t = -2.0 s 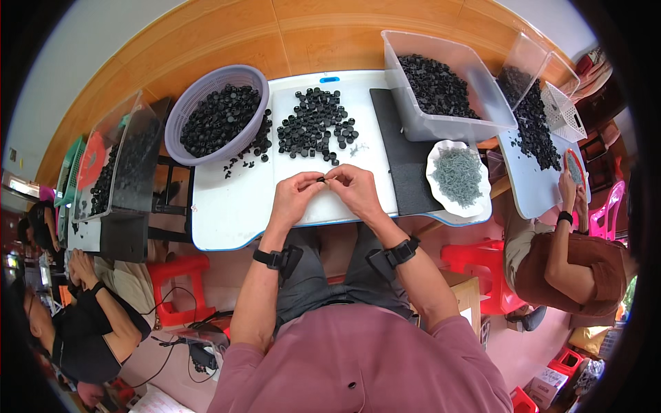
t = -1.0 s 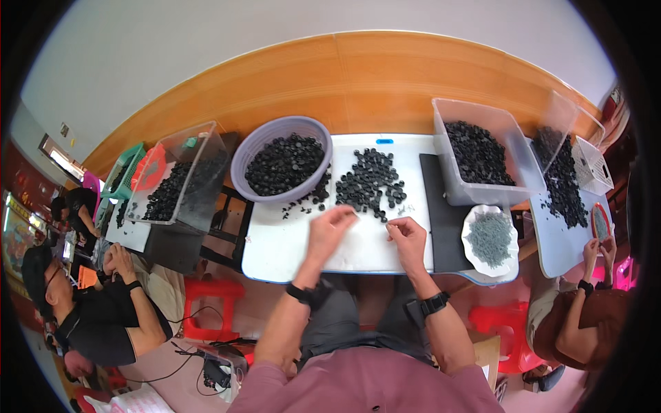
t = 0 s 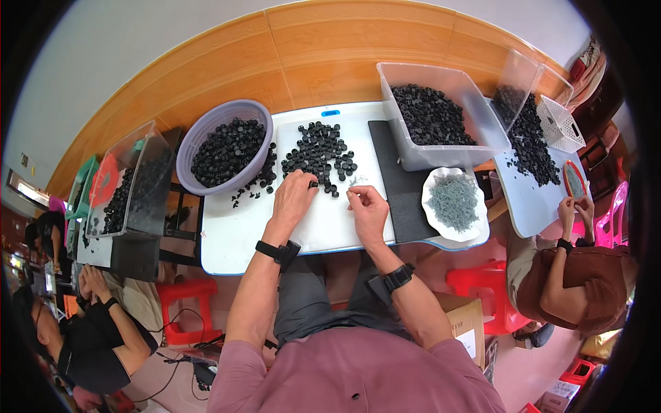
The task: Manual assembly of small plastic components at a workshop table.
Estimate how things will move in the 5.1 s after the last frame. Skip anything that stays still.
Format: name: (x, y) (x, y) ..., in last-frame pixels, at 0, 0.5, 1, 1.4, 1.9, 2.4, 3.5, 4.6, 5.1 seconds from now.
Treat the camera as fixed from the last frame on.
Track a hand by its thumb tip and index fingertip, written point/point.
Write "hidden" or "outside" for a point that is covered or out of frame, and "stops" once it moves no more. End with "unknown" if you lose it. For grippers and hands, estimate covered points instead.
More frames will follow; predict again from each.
small black plastic cap: (313, 184) (317, 206) (318, 207) (320, 206) (319, 206) (316, 203) (327, 206) stops
left hand: (315, 191)/(313, 182) (320, 213)/(315, 204) (319, 213)/(318, 204) (319, 212)/(318, 204) (319, 213)/(318, 202) (318, 209)/(316, 200) (326, 211)/(324, 202) stops
right hand: (349, 193)/(350, 192) (353, 191)/(354, 189) (377, 171)/(375, 172) (374, 174)/(375, 171) (341, 195)/(338, 191) (354, 189)/(355, 186) (347, 193)/(348, 190) (336, 205)/(336, 202) (334, 210)/(333, 205)

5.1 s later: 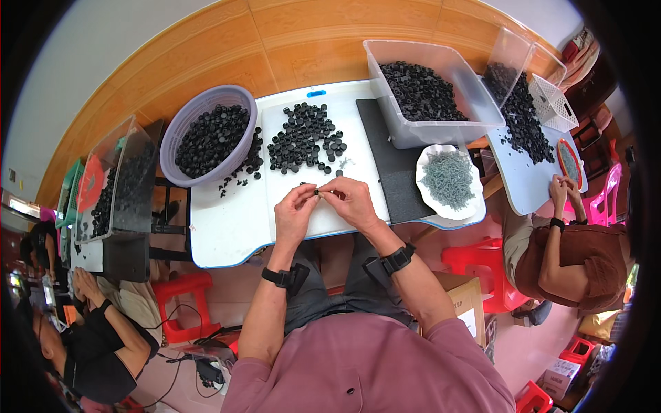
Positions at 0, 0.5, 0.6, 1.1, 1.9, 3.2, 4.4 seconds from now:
small black plastic cap: (316, 192) (316, 190) (316, 190) (319, 190) (319, 190) (325, 179) (318, 187)
left hand: (316, 198)/(313, 188) (316, 196)/(313, 190) (315, 195)/(312, 190) (314, 193)/(315, 188) (314, 195)/(313, 189) (305, 196)/(299, 181) (314, 197)/(309, 184)

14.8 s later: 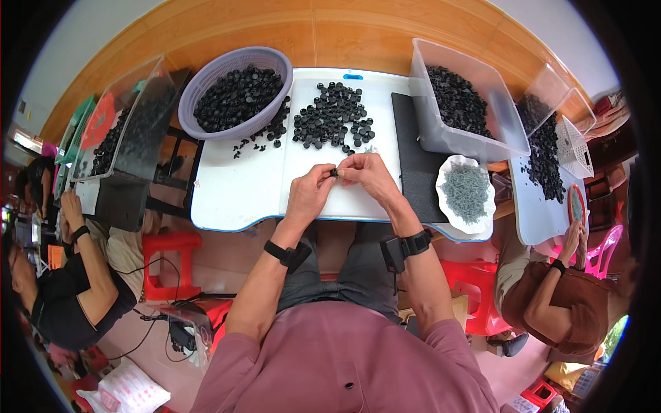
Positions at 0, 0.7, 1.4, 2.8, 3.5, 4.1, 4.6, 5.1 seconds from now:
small black plastic cap: (334, 172) (331, 171) (329, 167) (305, 185) (216, 107) (284, 117) (288, 129) (273, 135)
small black plastic cap: (333, 172) (330, 171) (328, 168) (305, 187) (216, 107) (284, 117) (288, 129) (273, 135)
left hand: (334, 179)/(331, 165) (335, 177)/(332, 166) (331, 173)/(332, 165) (311, 198)/(306, 175) (214, 114)/(219, 100) (272, 124)/(280, 102) (275, 131)/(290, 119) (257, 132)/(277, 129)
right hand: (339, 172)/(337, 173) (340, 172)/(338, 170) (343, 167)/(340, 165) (349, 165)/(347, 163) (346, 168)/(345, 165) (346, 172)/(344, 169) (347, 171)/(345, 169) (353, 173)/(352, 169)

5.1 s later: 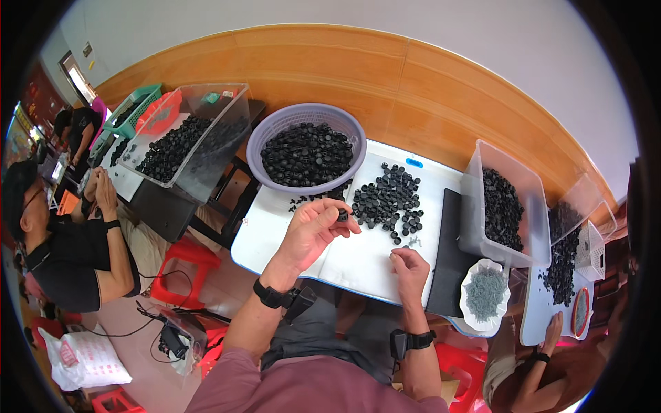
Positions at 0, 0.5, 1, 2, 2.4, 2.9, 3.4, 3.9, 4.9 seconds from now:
small black plastic cap: (342, 215) (333, 227) (380, 256) hidden hidden hidden hidden hidden hidden
small black plastic cap: (342, 215) (333, 227) (380, 256) hidden hidden hidden hidden hidden hidden
left hand: (329, 209)/(346, 209) (323, 221)/(341, 224) (372, 250)/(386, 250) (309, 162)/(304, 148) (385, 247)/(387, 238) (394, 247)/(396, 238) (400, 252)/(401, 241) (395, 246)/(393, 237) (392, 237)/(393, 226)
right hand: (392, 256)/(392, 252) (394, 257)/(394, 253) (391, 253)/(391, 249) (395, 254)/(395, 252) (426, 249)/(427, 245) (420, 245)/(418, 243) (425, 243)/(427, 244) (424, 246)/(425, 243) (417, 249)/(419, 247)

